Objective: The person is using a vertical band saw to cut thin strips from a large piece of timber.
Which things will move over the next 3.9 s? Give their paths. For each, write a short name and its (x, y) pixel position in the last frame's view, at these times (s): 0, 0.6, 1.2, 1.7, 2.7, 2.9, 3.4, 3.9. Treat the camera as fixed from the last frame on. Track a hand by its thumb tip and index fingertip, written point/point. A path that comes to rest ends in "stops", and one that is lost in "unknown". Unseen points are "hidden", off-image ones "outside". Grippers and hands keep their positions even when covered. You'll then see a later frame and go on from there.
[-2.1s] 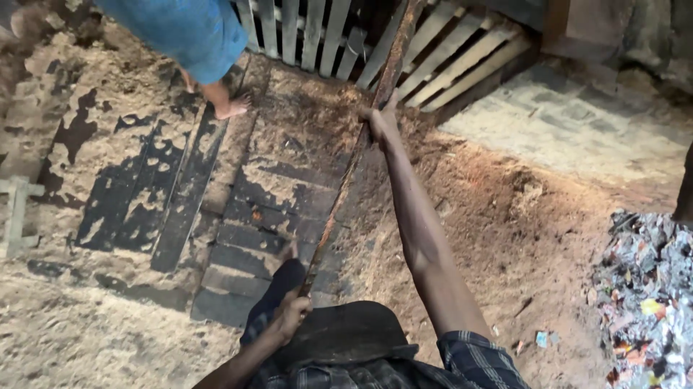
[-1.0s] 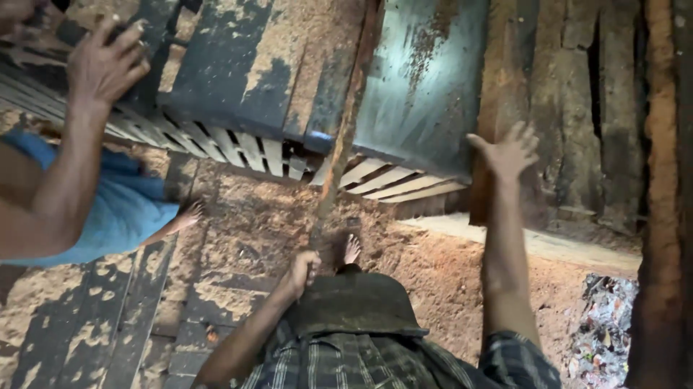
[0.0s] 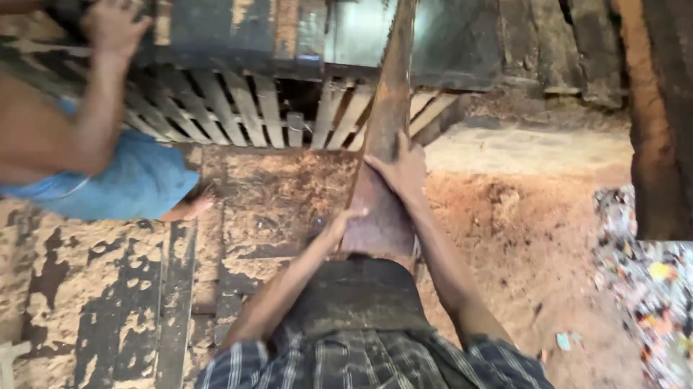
thick dark brown timber block: (388, 140) (340, 246) (326, 356) (324, 347) (331, 286) (336, 268) (334, 207) (324, 180)
left hand: (365, 211)/(372, 212) (339, 338)/(342, 318) outside outside outside/(341, 377) (342, 383)/(340, 357) (332, 321)/(331, 302) (317, 294)/(315, 271)
right hand: (373, 160)/(410, 132) (353, 265)/(368, 236) (344, 374)/(359, 327) (342, 369)/(350, 322) (348, 319)/(362, 278) (348, 298)/(364, 259) (348, 243)/(365, 213) (336, 219)/(356, 193)

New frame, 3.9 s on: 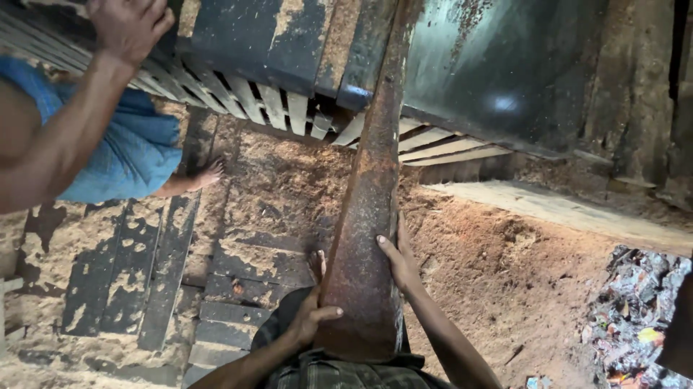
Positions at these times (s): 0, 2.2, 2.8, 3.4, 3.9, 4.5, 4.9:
thick dark brown timber block: (371, 189) (310, 80) stops
thin orange-brown plank: hidden (682, 265) (461, 161) (360, 216) (319, 230) (307, 215) (308, 166)
left hand: (336, 312)/(336, 283) (272, 154)/(251, 132) (382, 228)/(373, 202) (324, 358)/(328, 340) outside outside/(302, 374) (294, 329)/(297, 297)
right hand: (379, 238)/(402, 211) (648, 306)/outside (387, 242)/(380, 236) (330, 245)/(364, 222) (302, 294)/(325, 256) (294, 265)/(324, 223) (291, 207)/(323, 172)

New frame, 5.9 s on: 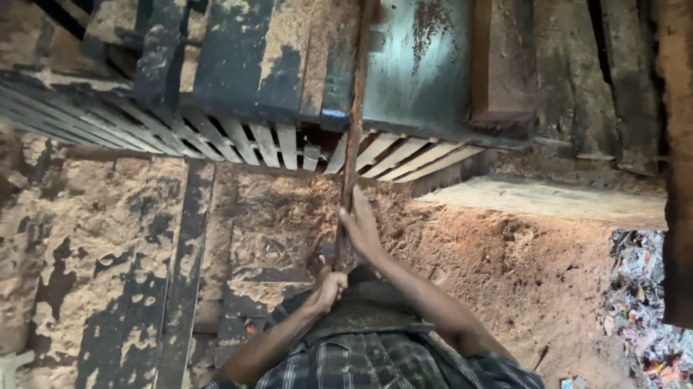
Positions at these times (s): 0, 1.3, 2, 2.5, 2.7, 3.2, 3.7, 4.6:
thick dark brown timber block: (504, 59) (367, 209) (222, 234) (337, 254) (351, 224) (349, 171) (354, 133) (342, 98)
left hand: (342, 279)/(340, 279) (337, 291)/(343, 279) (197, 286)/(208, 291) (328, 357)/(324, 324) (348, 342)/(342, 298) (347, 308)/(330, 259) (340, 247)/(331, 209) (313, 171)/(312, 155)
right hand: (342, 204)/(348, 182) (375, 223)/(399, 198) (243, 218)/(289, 184) (357, 288)/(373, 240) (376, 262)/(387, 225) (362, 210)/(372, 182) (366, 149)/(376, 137) (341, 135)/(359, 116)

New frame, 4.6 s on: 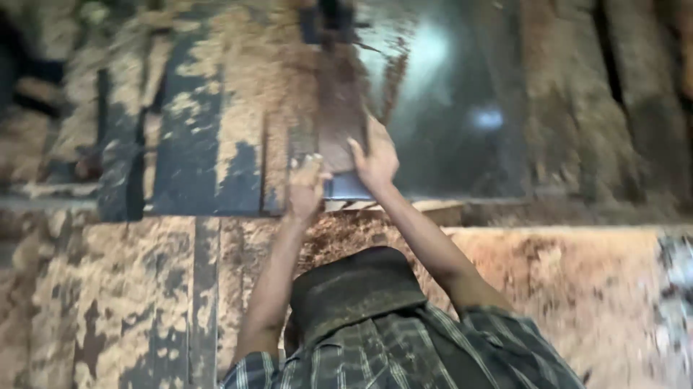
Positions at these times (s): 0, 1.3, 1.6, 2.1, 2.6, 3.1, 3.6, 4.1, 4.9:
long reddish rough-edged timber: hidden outside (560, 124) (420, 193) (384, 249) (378, 298) (394, 295) (389, 286) (374, 288)
left hand: (319, 174)/(318, 157) (329, 296)/(321, 283) (395, 240)/(386, 225) (393, 272)/(392, 258) (388, 368)/(386, 352) outside outside outside outside
right hand: (348, 136)/(368, 114) (690, 177)/outside (522, 174)/(552, 167) (457, 224)/(468, 211) (374, 258)/(394, 230) (372, 342)/(394, 300) (379, 291)/(403, 255) (362, 276)/(394, 235) (356, 283)/(378, 239)

